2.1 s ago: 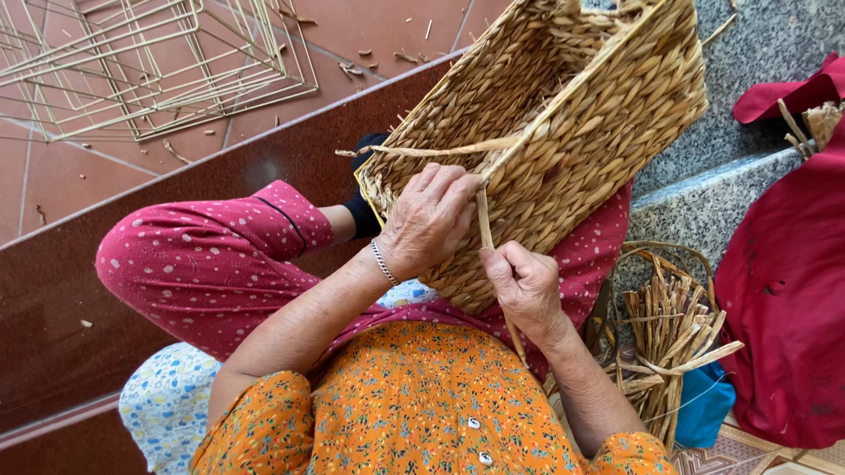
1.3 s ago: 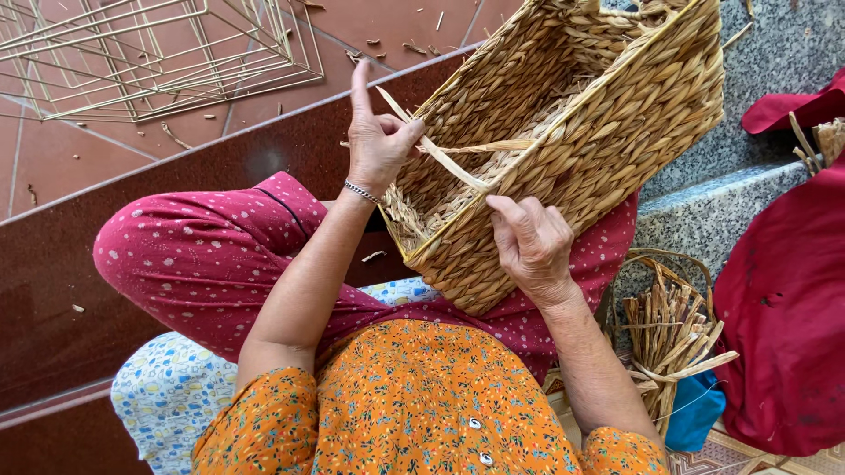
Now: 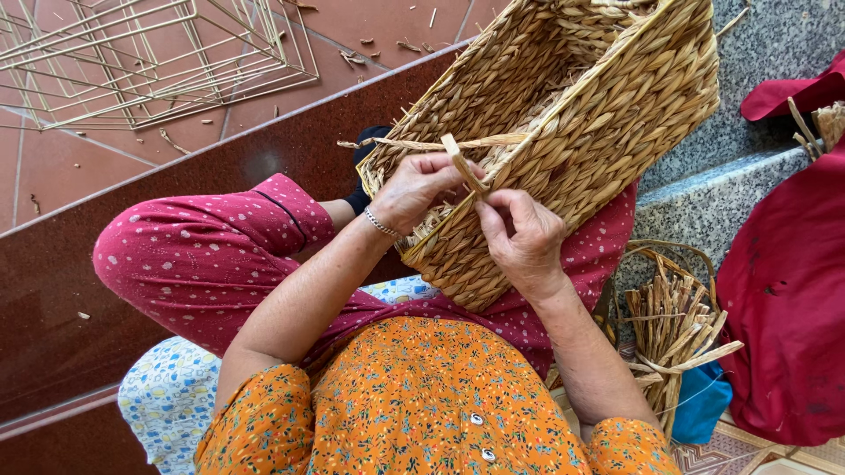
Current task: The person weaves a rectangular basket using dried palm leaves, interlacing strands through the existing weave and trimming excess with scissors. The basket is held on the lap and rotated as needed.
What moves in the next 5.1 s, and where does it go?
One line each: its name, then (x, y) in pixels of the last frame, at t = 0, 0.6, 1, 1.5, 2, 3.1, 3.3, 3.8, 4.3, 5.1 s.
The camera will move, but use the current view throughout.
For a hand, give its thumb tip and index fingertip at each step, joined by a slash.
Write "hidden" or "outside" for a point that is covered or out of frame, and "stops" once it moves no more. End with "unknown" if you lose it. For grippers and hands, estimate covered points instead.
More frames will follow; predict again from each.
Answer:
dried palm leaf strand: (457, 158) (487, 241) (490, 236) (481, 248) (411, 138) (444, 162) (448, 163) (476, 226) (479, 257) (485, 271)
left hand: (466, 170)/(477, 175) (468, 192)/(476, 188) (471, 204)/(469, 188) (464, 209)/(479, 178) (433, 160)/(433, 137) (434, 159)/(444, 168) (440, 163)/(447, 174) (463, 189)/(466, 188) (466, 212)/(464, 191) (462, 209)/(457, 188)
right hand: (483, 200)/(493, 201) (503, 301)/(510, 296) (485, 237)/(486, 266) (474, 257)/(481, 283) (480, 198)/(488, 171) (487, 226)/(468, 203) (476, 223)/(478, 206) (497, 258)/(502, 259) (490, 273)/(486, 258) (479, 269)/(486, 287)

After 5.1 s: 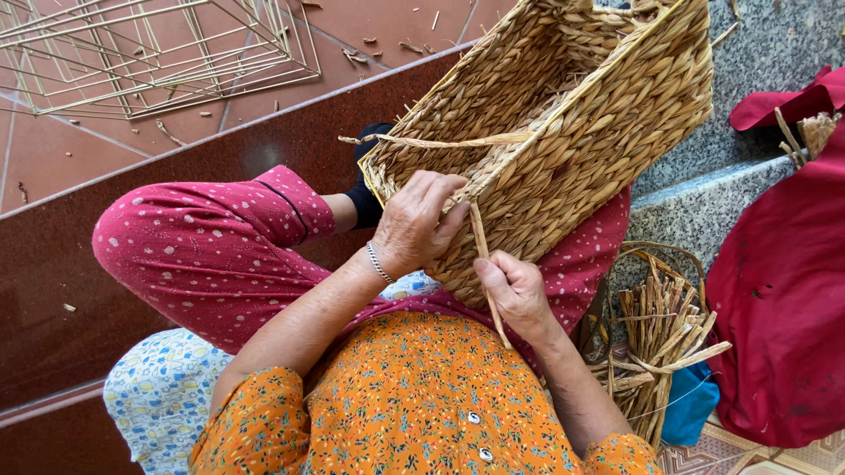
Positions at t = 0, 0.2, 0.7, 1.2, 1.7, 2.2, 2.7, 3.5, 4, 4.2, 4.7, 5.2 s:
rectangular woven basket: (547, 136) (549, 132) (552, 130) (553, 127) (548, 126) (549, 126) (547, 125) (553, 130) (548, 128) (545, 127) (549, 118) (546, 117)
dried palm leaf strand: (486, 268) (479, 262) (427, 153) (435, 161) (448, 163) (456, 172) (475, 231) (469, 265) (463, 262) (454, 197) (428, 168) (440, 169)
left hand: (466, 204)/(462, 183) (466, 224)/(458, 197) (422, 142)/(422, 133) (410, 146)/(411, 136) (440, 157)/(450, 154) (454, 174)/(460, 172) (456, 193)/(466, 185) (478, 201)/(462, 204) (449, 235)/(464, 182) (457, 199)/(455, 180) (423, 161)/(374, 98) (422, 160)/(419, 150)
right hand: (480, 265)/(486, 284) (480, 271)/(483, 288) (476, 208)/(483, 174) (488, 216)/(474, 197) (490, 218)/(473, 197) (476, 215)/(482, 207) (492, 272)/(501, 278) (467, 254)/(473, 269) (459, 267)/(461, 280) (448, 242)/(445, 245) (468, 210)/(472, 180) (478, 220)/(458, 198)

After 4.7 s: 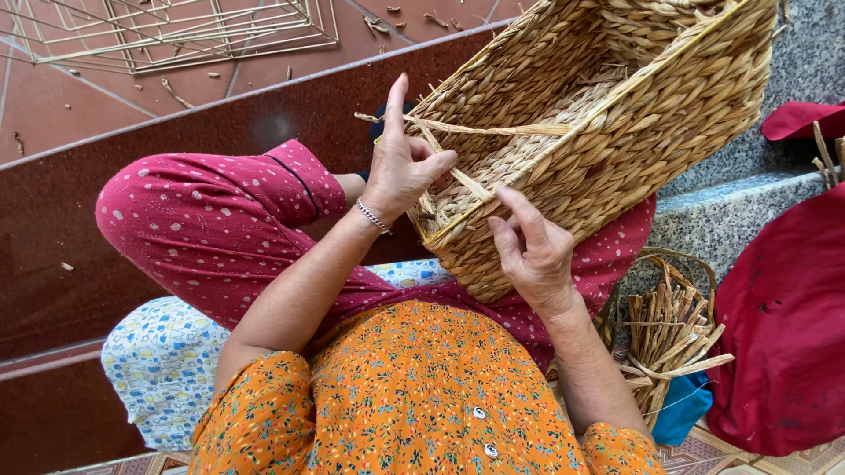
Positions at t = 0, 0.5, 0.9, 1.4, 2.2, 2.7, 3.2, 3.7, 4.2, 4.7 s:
dried palm leaf strand: (449, 166) (463, 170) (471, 177) (471, 178) (486, 218) (486, 245) (480, 237) (473, 246) (449, 170) (456, 181)
left hand: (445, 159)/(399, 88) (445, 159)/(442, 148) (463, 172)/(471, 169) (467, 173)/(472, 168) (475, 191)/(483, 184) (485, 210)/(478, 197) (477, 211)/(471, 202) (470, 228)/(482, 200) (455, 171)/(429, 119) (435, 174)/(431, 170)
right hand: (490, 217)/(499, 187) (500, 227)/(482, 205) (502, 231)/(483, 209) (500, 229)/(484, 211) (500, 236)/(502, 242) (495, 280)/(499, 275) (473, 254)/(485, 275) (470, 261)/(478, 281) (488, 217)/(498, 184) (492, 233)/(470, 212)

